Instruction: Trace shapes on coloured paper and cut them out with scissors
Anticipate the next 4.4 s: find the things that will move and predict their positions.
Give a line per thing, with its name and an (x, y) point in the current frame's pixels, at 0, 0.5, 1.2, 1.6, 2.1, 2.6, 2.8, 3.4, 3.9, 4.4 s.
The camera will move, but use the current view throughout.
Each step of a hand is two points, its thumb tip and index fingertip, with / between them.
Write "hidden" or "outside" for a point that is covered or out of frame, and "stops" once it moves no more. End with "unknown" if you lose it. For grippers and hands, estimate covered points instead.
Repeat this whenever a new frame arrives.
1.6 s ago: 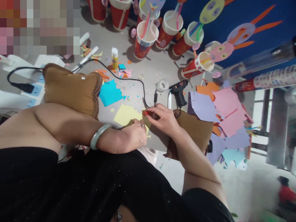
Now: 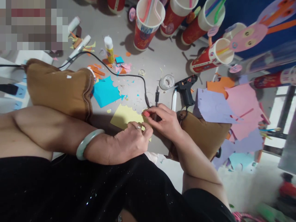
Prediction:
black-tipped clear pen: (157, 99) (157, 100) (181, 104) (186, 108) (168, 92) (151, 93) (151, 93) (157, 93) (165, 96) (183, 127)
left hand: (138, 131)/(140, 126) (136, 130)/(135, 131) (132, 129)/(132, 132) (135, 130)/(134, 131) (136, 130)/(140, 127) (138, 130)/(143, 126) (138, 130)/(143, 127) (138, 130)/(143, 127) (137, 130)/(139, 126) (140, 130)/(144, 126)
right hand: (146, 114)/(145, 114) (149, 115)/(145, 112) (176, 110)/(164, 102) (181, 108)/(170, 97) (163, 94)/(157, 98) (145, 97)/(145, 102) (144, 98)/(144, 102) (150, 95)/(150, 100) (159, 97)/(157, 102) (168, 120)/(169, 120)

